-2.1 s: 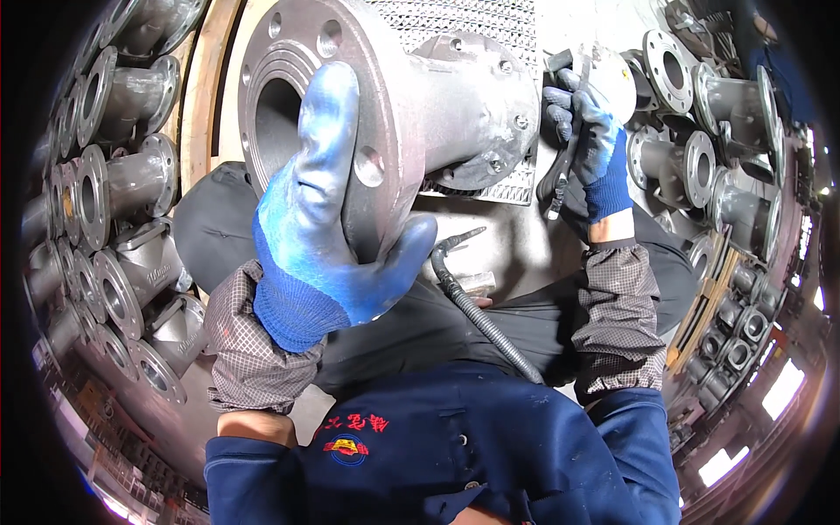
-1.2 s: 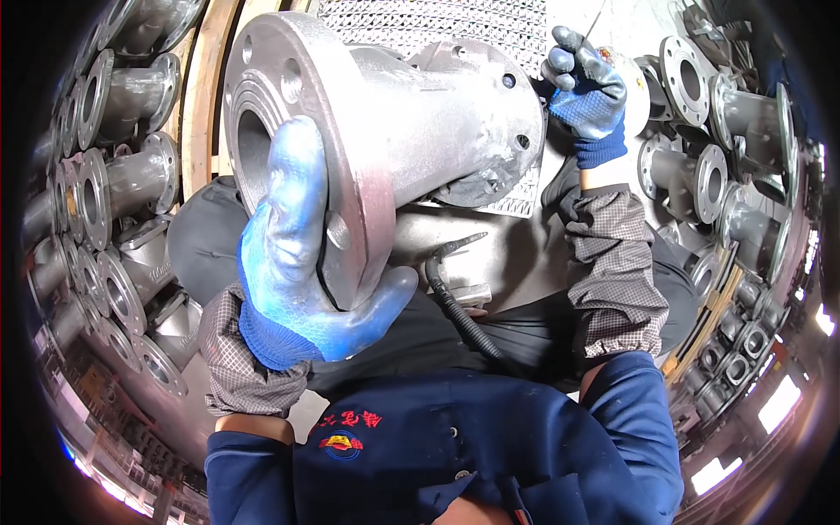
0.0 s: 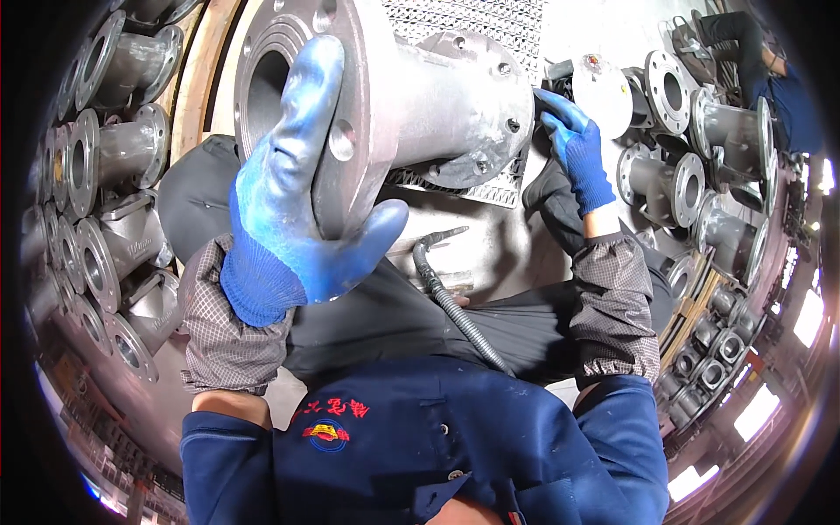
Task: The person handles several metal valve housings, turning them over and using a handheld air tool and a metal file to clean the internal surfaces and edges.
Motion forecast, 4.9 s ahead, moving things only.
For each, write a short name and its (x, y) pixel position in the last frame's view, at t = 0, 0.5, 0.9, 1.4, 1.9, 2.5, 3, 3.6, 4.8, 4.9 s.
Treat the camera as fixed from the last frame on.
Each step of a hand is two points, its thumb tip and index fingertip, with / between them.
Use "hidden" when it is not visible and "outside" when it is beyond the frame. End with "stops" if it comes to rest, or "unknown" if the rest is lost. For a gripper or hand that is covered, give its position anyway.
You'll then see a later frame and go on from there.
grey flanged metal valve housing: (400, 102) (406, 93) (411, 90) (403, 87) (406, 86) (404, 74) (396, 78) (405, 81) (390, 84) (391, 81)
left hand: (366, 198)/(328, 51) (364, 208)/(332, 52) (359, 182)/(308, 29) (351, 187)/(298, 37) (364, 187)/(287, 35) (360, 181)/(271, 26) (366, 189)/(283, 28) (361, 185)/(279, 25) (349, 182)/(278, 29) (353, 181)/(284, 22)
right hand: (548, 118)/(539, 92) (519, 102)/(521, 83) (507, 87)/(513, 66) (520, 101)/(519, 81) (523, 90)/(513, 68) (529, 94)/(516, 68) (526, 90)/(515, 65) (516, 94)/(521, 67) (589, 53)/(541, 23) (586, 49)/(534, 19)

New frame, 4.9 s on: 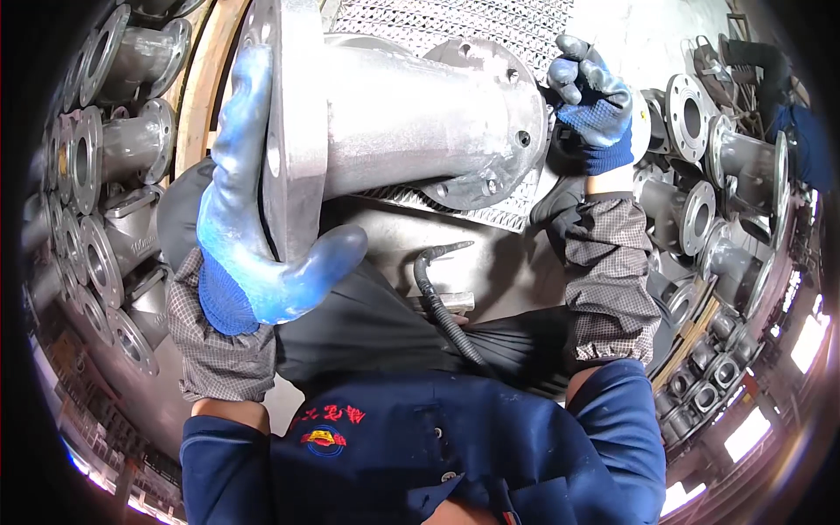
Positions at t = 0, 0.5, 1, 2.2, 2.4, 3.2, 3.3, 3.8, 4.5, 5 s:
grey flanged metal valve housing: (394, 125) (395, 124) (391, 124) (367, 161) (365, 163) (364, 179) (370, 177) (370, 173) (372, 177) (378, 184)
long flat metal file: hidden hidden hidden (681, 189) (697, 180) (701, 205) (704, 217) (693, 216) (685, 222) (681, 223)
left hand: (352, 226)/(270, 58) (345, 225)/(266, 59) (347, 235)/(276, 70) (397, 241)/(325, 42) (386, 236)/(318, 49) (390, 245)/(317, 66) (396, 244)/(327, 61) (395, 242)/(326, 56) (401, 247)/(327, 34) (404, 250)/(343, 52)
right hand: (610, 76)/(557, 37) (628, 88)/(564, 34) (586, 61)/(556, 30) (585, 124)/(557, 97) (586, 129)/(569, 111) (593, 139)/(566, 122) (593, 137)/(567, 120) (579, 149)/(564, 135) (574, 149)/(557, 133) (572, 147)/(558, 130)

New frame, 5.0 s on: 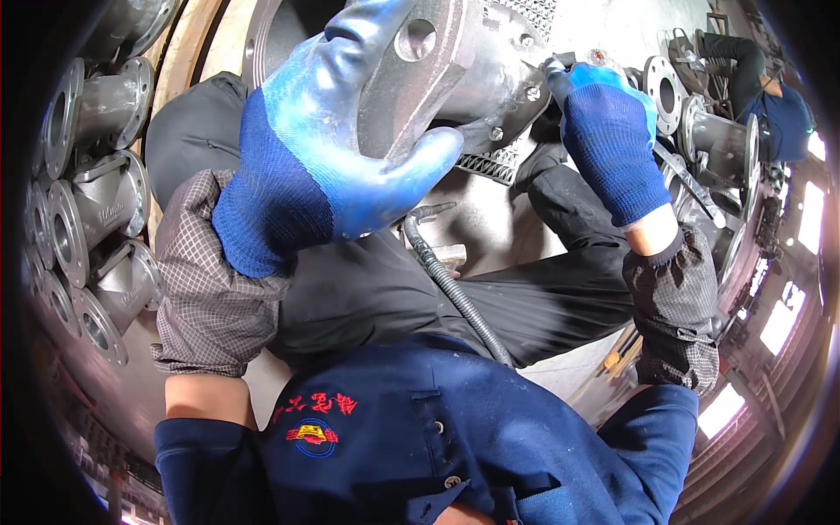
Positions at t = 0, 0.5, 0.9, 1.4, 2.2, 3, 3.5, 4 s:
grey flanged metal valve housing: (440, 72) (446, 78) (450, 80) (449, 79) (458, 90) (456, 79) (433, 67) (456, 62)
long flat metal file: (672, 165) (677, 174) (656, 191) (652, 208) (626, 244) (602, 241) (584, 226) (562, 208)
left hand: (447, 151)/outside (434, 154)/outside (449, 157)/outside (441, 153)/outside (447, 148)/outside (468, 138)/outside (443, 116)/outside (402, 132)/outside
right hand: (573, 96)/(560, 82) (579, 108)/(559, 91) (573, 112)/(554, 89) (564, 105)/(553, 88) (551, 126)/(539, 107) (519, 110)/(521, 109) (542, 60)/(550, 20) (580, 164)/(563, 129)

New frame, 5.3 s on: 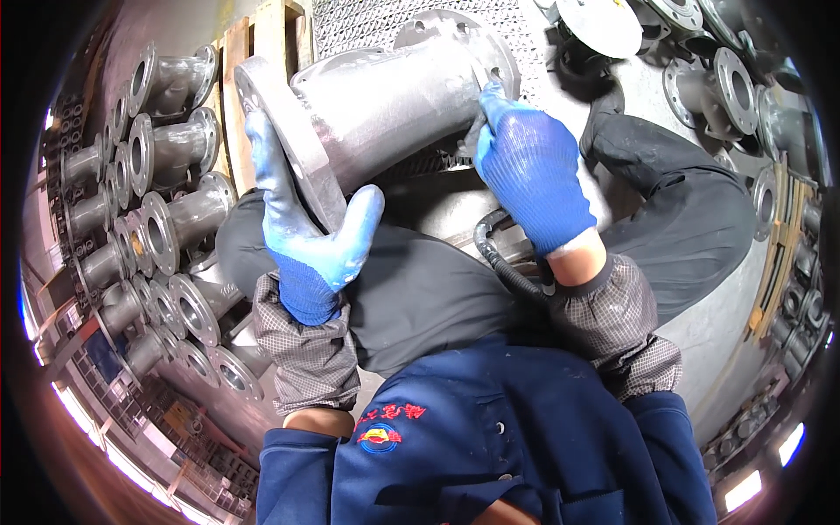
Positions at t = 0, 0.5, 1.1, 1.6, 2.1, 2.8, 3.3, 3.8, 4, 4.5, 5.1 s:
grey flanged metal valve housing: (383, 115) (384, 111) (389, 108) (379, 103) (380, 82) (359, 64) (377, 121) (376, 64) (363, 71) (335, 67) (342, 56)
long flat metal file: (541, 262) (545, 237) (549, 226) (537, 133) (546, 100) (505, 153) (499, 25) outside outside outside outside
left hand: (365, 194)/(263, 117) (371, 186)/(275, 115) (370, 187)/(272, 115) (362, 179)/(265, 109) (288, 90)/(305, 55) (303, 114)/(239, 63) (252, 131)/(243, 83) (250, 76)/(252, 35) (247, 81)/(247, 48) (217, 47)/(229, 19) (177, 40)/(207, 19)
right hand: (500, 124)/(494, 104) (509, 112)/(502, 88) (520, 89)/(510, 69) (510, 23)/outside (542, 32)/(532, 19) (488, 57)/(474, 53) (496, 41)/(494, 31) outside outside outside outside

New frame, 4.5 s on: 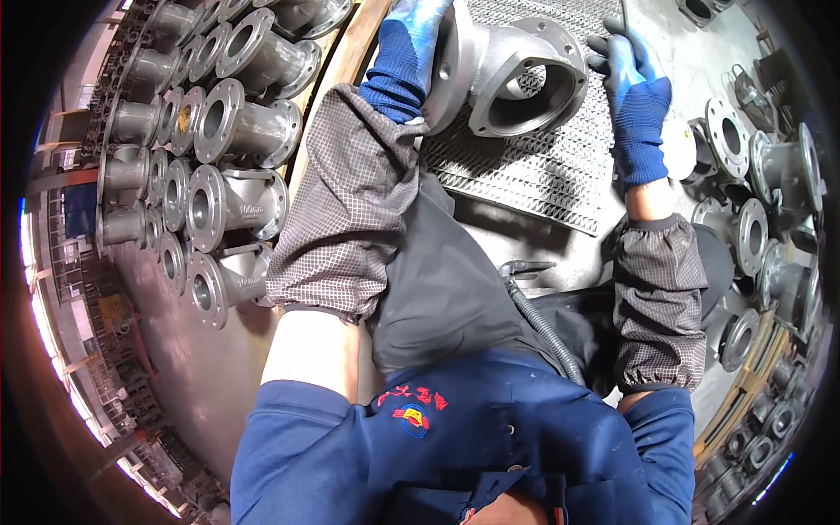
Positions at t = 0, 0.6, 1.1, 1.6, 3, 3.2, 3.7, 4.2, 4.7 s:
grey flanged metal valve housing: (499, 76) (509, 72) (559, 86) (593, 126) (448, 90) (446, 97) (523, 97) (522, 90) outside
long flat metal file: (625, 20) (586, 15) (654, 76) (673, 104) (546, 72) (550, 75) (637, 47) (646, 71) outside
left hand: outside outside outside/(500, 10) (575, 69)/(560, 53) (373, 39)/(402, 41) (377, 44)/(406, 44) (457, 41)/(471, 42) (476, 15)/(492, 42) outside
right hand: (614, 42)/(606, 26) (595, 54)/(586, 19) (646, 91)/(636, 80) (665, 119)/(651, 114) (523, 41)/(522, 51) (530, 54)/(522, 72) (607, 56)/(594, 52) (613, 79)/(605, 84) outside

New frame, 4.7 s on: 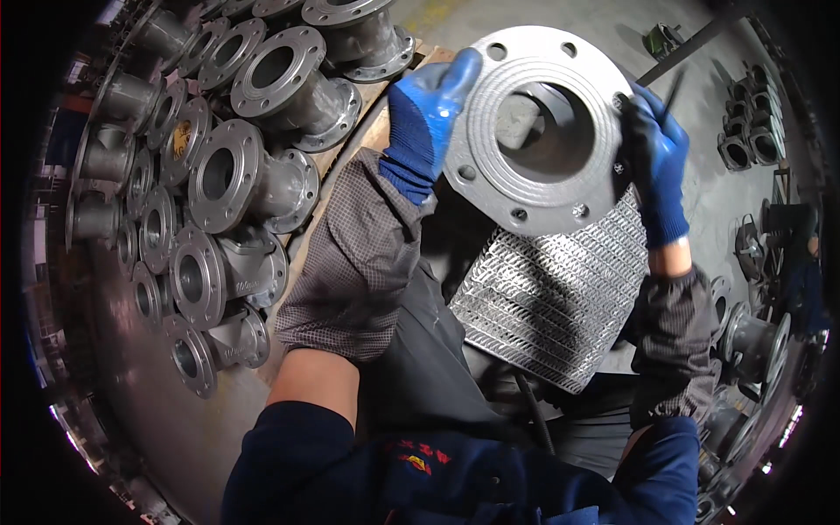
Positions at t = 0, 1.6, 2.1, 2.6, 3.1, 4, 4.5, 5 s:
grey flanged metal valve housing: (538, 134) (438, 60) stops
long flat metal file: (671, 94) (565, 395) (601, 422) (716, 414) (701, 460) (697, 460) (705, 455) (722, 418)
grey flanged metal valve housing: (753, 344) (753, 344) (753, 344) (753, 344) (753, 344) (739, 345) (736, 367) (725, 375)
left hand: (465, 60)/(477, 84) (387, 173)/(403, 187) (563, 206)/(548, 206) (659, 324)/(640, 314) (723, 378)/(719, 359) (761, 349)/(769, 353) (753, 359)/(755, 363) (742, 394)/(753, 381)
right hand: (634, 107)/(622, 87) (561, 389)/(545, 374) (597, 424)/(586, 404) (718, 419)/(709, 393) (710, 455)/(718, 433) (701, 456)/(706, 438) (716, 448)/(717, 423) (724, 412)/(726, 394)

